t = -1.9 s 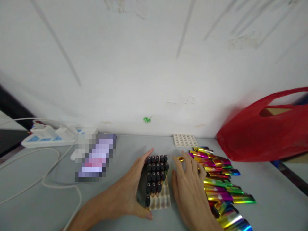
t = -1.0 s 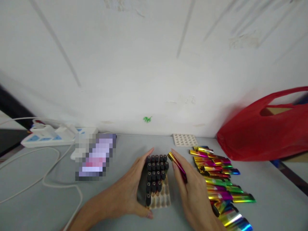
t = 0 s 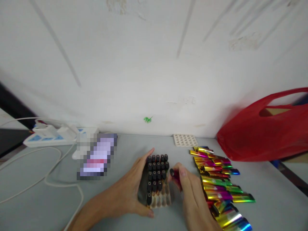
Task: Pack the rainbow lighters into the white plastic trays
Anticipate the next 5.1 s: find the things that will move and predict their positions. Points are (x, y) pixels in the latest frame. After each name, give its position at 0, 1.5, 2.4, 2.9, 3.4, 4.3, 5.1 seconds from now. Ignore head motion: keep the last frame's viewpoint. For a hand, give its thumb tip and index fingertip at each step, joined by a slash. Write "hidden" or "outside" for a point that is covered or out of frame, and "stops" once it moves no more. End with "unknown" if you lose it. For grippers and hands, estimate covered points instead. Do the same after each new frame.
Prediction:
magenta and gold rainbow lighter: (176, 178) (183, 173) (163, 199) (156, 204) (154, 199) stops
magenta and gold rainbow lighter: (202, 154) (202, 154) (202, 154) (202, 154) (202, 154) (174, 157) (174, 163)
right hand: (179, 181)/(174, 172) (181, 162)/(184, 183) (157, 210)/(156, 198) (157, 210)/(157, 203) (172, 177)/(169, 171) (185, 169)/(176, 155) (181, 173)/(169, 161)

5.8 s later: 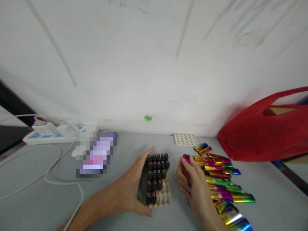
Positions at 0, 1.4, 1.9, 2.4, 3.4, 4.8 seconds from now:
magenta and gold rainbow lighter: (187, 164) (183, 173) (180, 170) (172, 197) (187, 184) (170, 177)
right hand: (182, 156)/(181, 171) (181, 163)/(184, 185) (183, 157)/(176, 171) (176, 164)/(173, 174) (180, 190)/(181, 191) (172, 179)/(169, 175)

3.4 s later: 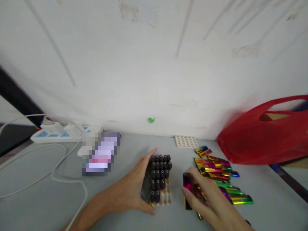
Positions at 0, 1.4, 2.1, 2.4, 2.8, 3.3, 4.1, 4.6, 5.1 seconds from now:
magenta and gold rainbow lighter: (188, 183) (171, 177) (171, 175) stops
red and gold rainbow lighter: (219, 160) (219, 160) (219, 160) (219, 160) (207, 156) (192, 157) (186, 163) (189, 167) (188, 167)
right hand: (181, 189)/(183, 190) (173, 179)/(170, 175) (206, 173)/(215, 168) (205, 168)/(217, 166) (200, 159)/(208, 151) (185, 148)/(182, 144) (188, 152)/(181, 169) (188, 157)/(192, 179) (187, 157)/(190, 178)

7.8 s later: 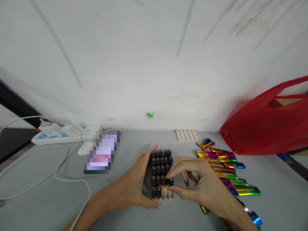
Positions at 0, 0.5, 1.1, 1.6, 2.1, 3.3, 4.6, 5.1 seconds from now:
gold rainbow lighter: (208, 146) hidden hidden (183, 147) (179, 157) (196, 158) (188, 162) (186, 162)
right hand: (167, 187)/(166, 182) (189, 150)/(187, 149) (193, 154)/(197, 146) (182, 157)/(177, 152) (181, 159)/(177, 156) (193, 143)/(184, 148) (185, 152)/(192, 174) (187, 149)/(183, 167)

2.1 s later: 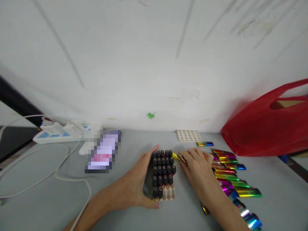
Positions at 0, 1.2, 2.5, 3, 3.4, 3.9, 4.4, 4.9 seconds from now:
gold rainbow lighter: (180, 158) (197, 158) (190, 163) (188, 162) (177, 178) (166, 190) stops
right hand: (182, 160)/(178, 157) (195, 144)/(186, 148) (187, 152)/(194, 175) (189, 150)/(185, 167) (173, 174)/(168, 174) (165, 198)/(162, 190) (175, 165)/(171, 173) (190, 152)/(198, 142)

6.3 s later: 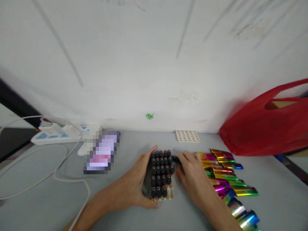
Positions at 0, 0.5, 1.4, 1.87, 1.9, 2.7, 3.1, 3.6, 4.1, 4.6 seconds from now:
blue and gold rainbow lighter: (177, 162) (189, 155) (187, 164) (188, 163) (188, 163) (187, 161) (182, 159) (177, 174) (174, 179) (173, 179)
right hand: (181, 166)/(172, 162) (179, 154)/(182, 158) (184, 154)/(188, 174) (185, 151)/(188, 173) (185, 151)/(188, 173) (185, 152)/(187, 170) (182, 154)/(178, 158) (175, 172)/(172, 173) (170, 181)/(169, 179) (171, 170)/(172, 169)

